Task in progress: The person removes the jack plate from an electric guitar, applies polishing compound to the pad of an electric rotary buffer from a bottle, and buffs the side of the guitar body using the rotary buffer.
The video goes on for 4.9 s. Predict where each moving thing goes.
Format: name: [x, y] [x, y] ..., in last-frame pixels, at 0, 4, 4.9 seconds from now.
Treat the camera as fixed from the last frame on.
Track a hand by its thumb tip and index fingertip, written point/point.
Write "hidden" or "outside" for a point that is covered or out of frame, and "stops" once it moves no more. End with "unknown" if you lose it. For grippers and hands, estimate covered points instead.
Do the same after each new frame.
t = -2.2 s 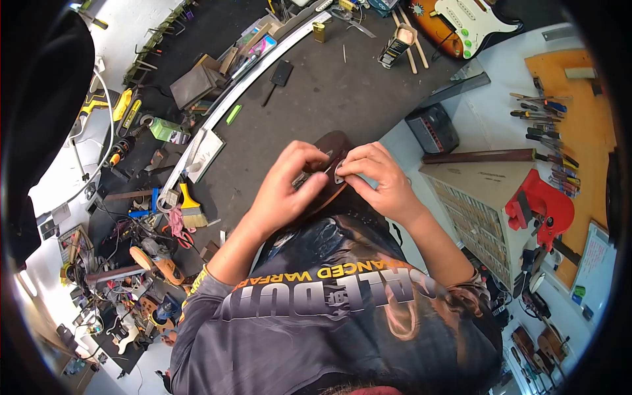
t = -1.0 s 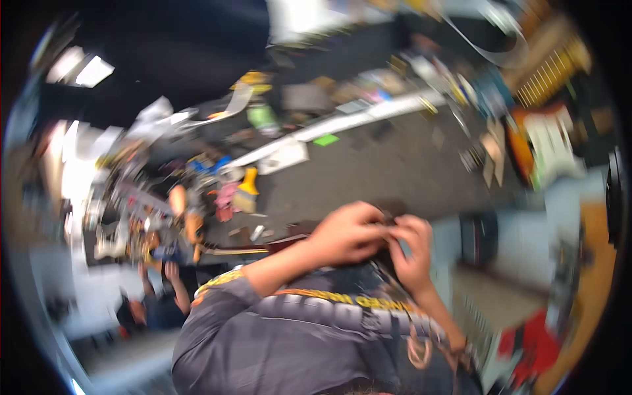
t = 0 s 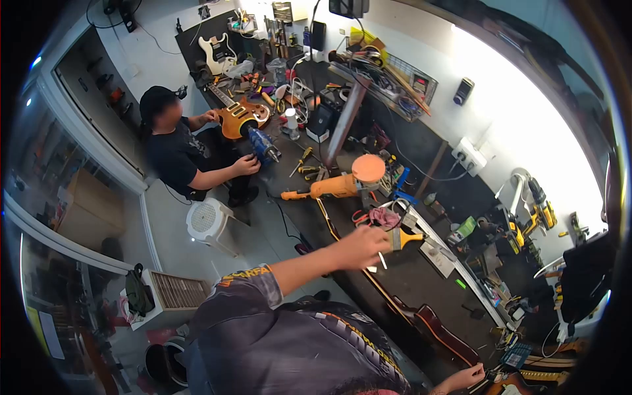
dark red electric guitar: [434, 331] hidden [466, 352]

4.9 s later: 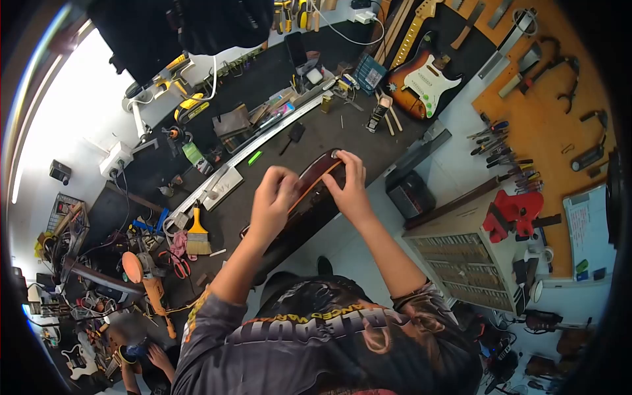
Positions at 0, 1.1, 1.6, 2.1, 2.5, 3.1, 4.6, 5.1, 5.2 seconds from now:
dark red electric guitar: [301, 190] [297, 172] [311, 172] [289, 184] [289, 181] [290, 184] [311, 170] [294, 180] [314, 163]
left hand: [289, 179]/[292, 183] [325, 148]/[323, 150] [331, 179]/[306, 157] [319, 188]/[317, 163] [338, 176]/[322, 147] [312, 201]/[280, 184] [317, 182]/[309, 152] [324, 170]/[327, 148] [315, 176]/[314, 154]
right hand: [327, 176]/[340, 153] [331, 149]/[331, 139] [330, 141]/[330, 137] [324, 135]/[323, 132] stops

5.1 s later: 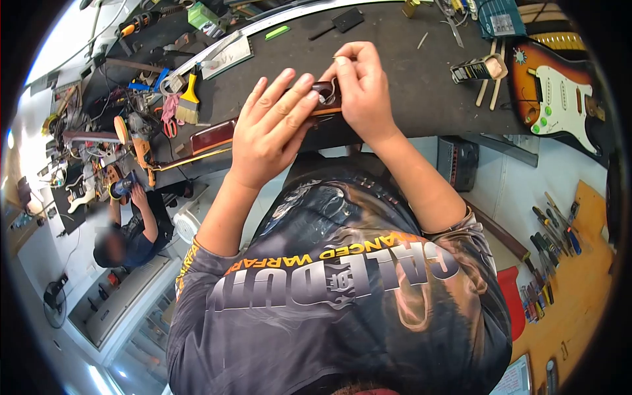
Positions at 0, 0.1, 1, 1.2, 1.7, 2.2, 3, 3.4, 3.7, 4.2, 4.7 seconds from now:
dark red electric guitar: [233, 132] [293, 104] [262, 114] [248, 125] [238, 138] [260, 137] [233, 147] [244, 143] [256, 138] [258, 136] [235, 147]
left hand: [304, 121]/[318, 94] [285, 124]/[291, 94] [265, 132]/[257, 101] [246, 142]/[229, 117] [344, 166]/[321, 111] [253, 156]/[228, 131] [263, 183]/[227, 146] [249, 163]/[220, 138] [272, 154]/[236, 122] [273, 151]/[238, 115] [251, 159]/[224, 125]
right hand: [339, 59]/[338, 59] [340, 57]/[339, 57] [342, 51]/[340, 51] [342, 53]/[340, 53] [348, 55]/[348, 53] [361, 49]/[360, 45] [360, 56]/[358, 52] [361, 63]/[357, 60] [414, 66]/[409, 68] [405, 93]/[407, 87] [341, 140]/[292, 90]

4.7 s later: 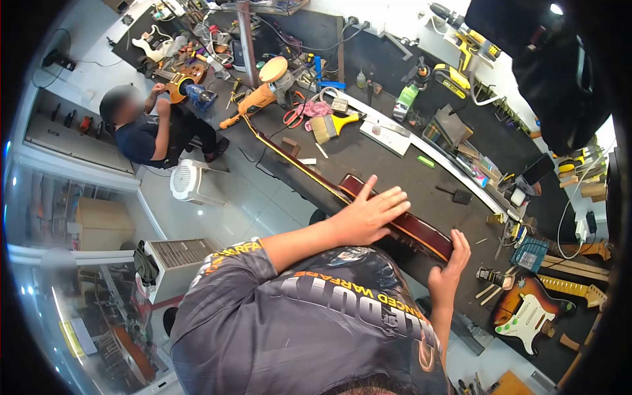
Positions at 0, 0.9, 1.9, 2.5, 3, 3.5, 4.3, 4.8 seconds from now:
dark red electric guitar: [395, 219] [375, 204] [385, 219] [410, 232] [415, 233] [417, 236] [406, 227] [406, 227]
left hand: [383, 231]/[405, 203] [267, 169]/[263, 156] [292, 159]/[286, 156] [310, 171]/[301, 163] [313, 175]/[296, 159] [307, 182]/[286, 160] [247, 117]/[240, 101] [263, 106]/[260, 84]
right hand: [444, 270]/[456, 232] [442, 259]/[460, 213] [451, 262]/[456, 248] [468, 277]/[476, 260] [469, 281]/[482, 255] [470, 286]/[492, 254] [416, 235]/[428, 191] [389, 246]/[415, 210]

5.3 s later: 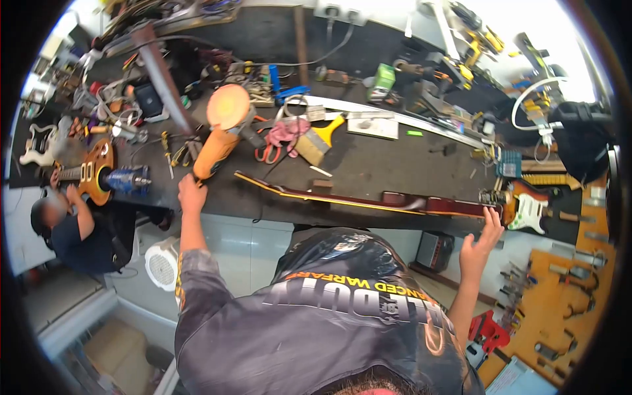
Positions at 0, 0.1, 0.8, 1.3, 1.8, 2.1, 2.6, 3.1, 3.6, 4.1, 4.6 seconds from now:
black and yellow polishing compound container: [492, 197] [492, 197] [492, 197] [492, 197] [492, 197] [492, 197] [492, 197] [491, 193] [514, 223] [435, 275] [335, 272]
left hand: [204, 187]/[193, 177] [205, 183]/[193, 177] [205, 187]/[196, 173] [200, 188]/[196, 173] [201, 186]/[195, 173] [201, 184]/[194, 170] [203, 205]/[185, 188] [289, 260]/[281, 241] [345, 254]/[354, 234] [440, 286]/[446, 263] [349, 309]/[342, 274]
right hand: [474, 237]/[487, 208] [474, 234]/[485, 205] [459, 239]/[469, 209] [456, 242]/[464, 211] [454, 243]/[465, 217] [462, 250]/[476, 228] [497, 237]/[507, 236] [499, 188]/[509, 195] [534, 225]/[530, 219] [471, 276]/[457, 272] [352, 295]/[341, 274]

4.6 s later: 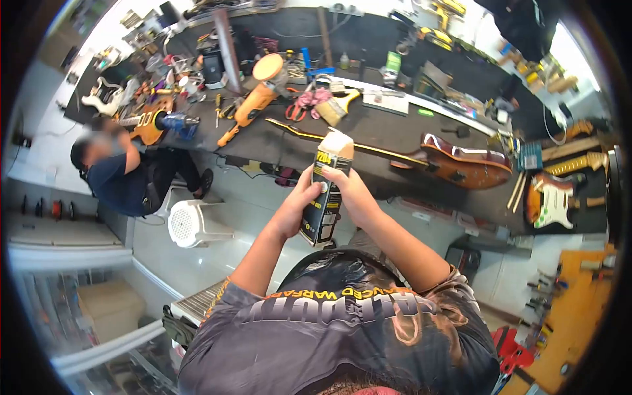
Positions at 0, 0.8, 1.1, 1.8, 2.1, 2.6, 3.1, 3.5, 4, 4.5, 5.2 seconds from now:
orange rotary buffer with foam pad: [256, 101] [256, 101] [267, 89] [267, 93] [267, 94] [267, 92] [266, 93] [268, 88] [268, 87] [265, 94] [265, 93]
black and yellow polishing compound container: [327, 190] [243, 111] [255, 90] [254, 91] [255, 91] [256, 91] [249, 91] [261, 89] [258, 92] [252, 92] [251, 92]
left hand: [320, 184]/[326, 167] [252, 91]/[243, 85] [267, 68]/[254, 65] [270, 69]/[256, 64] [271, 69]/[256, 63] [272, 70]/[258, 62] [266, 71]/[253, 63] [273, 76]/[261, 64] [271, 78]/[259, 65] [269, 73]/[256, 62] [268, 74]/[256, 64]
right hand: [326, 169]/[323, 164] [278, 102]/[292, 89] [276, 98]/[287, 91] stops

